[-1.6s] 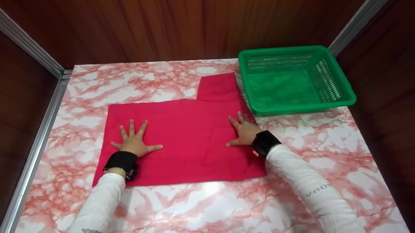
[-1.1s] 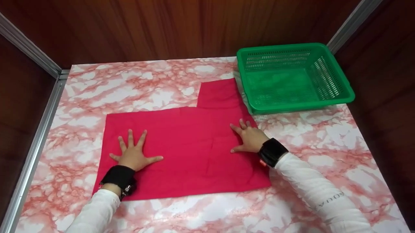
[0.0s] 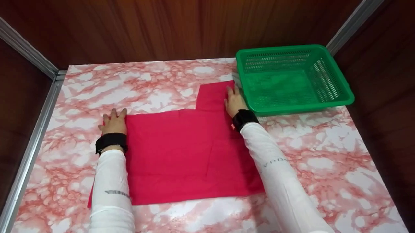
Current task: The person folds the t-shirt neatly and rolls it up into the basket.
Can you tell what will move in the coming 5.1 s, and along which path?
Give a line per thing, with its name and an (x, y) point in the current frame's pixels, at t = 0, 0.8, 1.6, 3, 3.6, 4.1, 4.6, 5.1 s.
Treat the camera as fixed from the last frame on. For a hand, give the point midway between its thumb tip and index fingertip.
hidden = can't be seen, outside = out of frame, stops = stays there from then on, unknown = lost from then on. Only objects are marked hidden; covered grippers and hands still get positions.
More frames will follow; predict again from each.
red t-shirt: (184, 152) (182, 152) (181, 153) (180, 164) (181, 164) (181, 164) (179, 160) (176, 152)
left hand: (127, 112) (125, 111) (123, 114) (105, 145) (148, 159) (172, 162) (171, 158) (170, 150)
right hand: (229, 91) (233, 83) (229, 90) (251, 150) (242, 179) (225, 181) (221, 171) (221, 153)

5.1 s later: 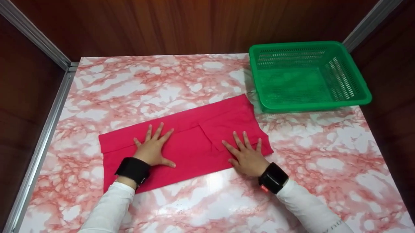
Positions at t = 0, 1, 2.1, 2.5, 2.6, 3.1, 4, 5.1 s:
red t-shirt: (184, 146) (180, 126) (181, 122) (181, 120) (182, 120) (186, 120) (191, 120) (193, 120)
left hand: (178, 144) (176, 126) (177, 119) (178, 118) (179, 118) (184, 116) (189, 117) (192, 113)
right hand: (229, 149) (223, 116) (200, 123) unknown

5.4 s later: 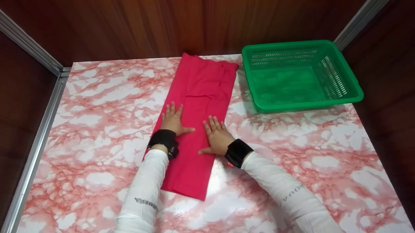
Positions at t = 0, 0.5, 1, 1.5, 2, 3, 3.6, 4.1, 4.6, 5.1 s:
red t-shirt: (196, 122) (202, 120) (207, 119) (207, 119) (207, 119) (206, 119) (206, 119) (206, 121) (208, 128) (207, 126)
left hand: (192, 115) (200, 114) (204, 112) (204, 113) (200, 135) (199, 179) (197, 172) (196, 181) (195, 194) (194, 166)
right hand: (205, 135) (219, 130) (224, 126) (226, 127) (230, 144) (238, 172) (232, 167) (236, 173) (242, 188) (244, 165)

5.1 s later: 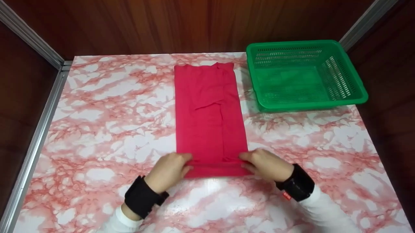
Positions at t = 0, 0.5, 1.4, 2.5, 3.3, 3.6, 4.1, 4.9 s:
red t-shirt: (210, 124) (209, 118) (209, 117) (209, 116) (209, 116) (211, 122) (213, 134) (215, 146)
left hand: (196, 164) (194, 139) (189, 133) (197, 153) (194, 154) (195, 162) (197, 177) (200, 194)
right hand: (246, 164) (238, 136) (234, 130) (232, 146) (235, 148) (238, 156) (241, 170) (244, 187)

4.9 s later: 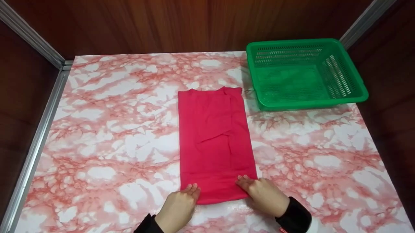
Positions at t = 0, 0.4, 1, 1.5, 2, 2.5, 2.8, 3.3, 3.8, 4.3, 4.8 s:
red t-shirt: (215, 145) (215, 141) (214, 131) (213, 128) (213, 127) (213, 127) (213, 129) (213, 131) (212, 130) (212, 130) (215, 138)
left hand: (200, 192) (196, 188) (193, 144) (193, 131) (194, 130) (194, 132) (196, 146) (198, 155) (195, 153) (192, 148) (194, 159)
right hand: (244, 185) (248, 181) (246, 140) (240, 129) (238, 129) (238, 128) (239, 138) (235, 150) (237, 150) (238, 144) (241, 154)

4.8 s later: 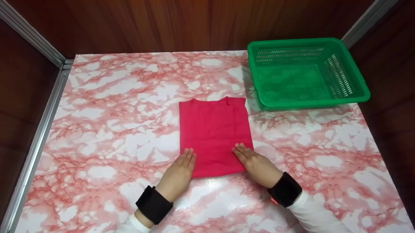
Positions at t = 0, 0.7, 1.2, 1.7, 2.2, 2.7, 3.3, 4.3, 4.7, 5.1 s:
red t-shirt: (215, 138) (217, 157) (217, 159) (216, 158) (216, 148) (213, 136) (212, 132) (212, 132) (212, 132) (232, 119)
left hand: (195, 159) (196, 181) (196, 186) (190, 187) (187, 150) (187, 120) (184, 117) (186, 125) (187, 121) (208, 101)
right hand: (242, 154) (245, 174) (246, 177) (251, 177) (252, 144) (243, 115) (240, 112) (242, 119) (244, 116) (264, 104)

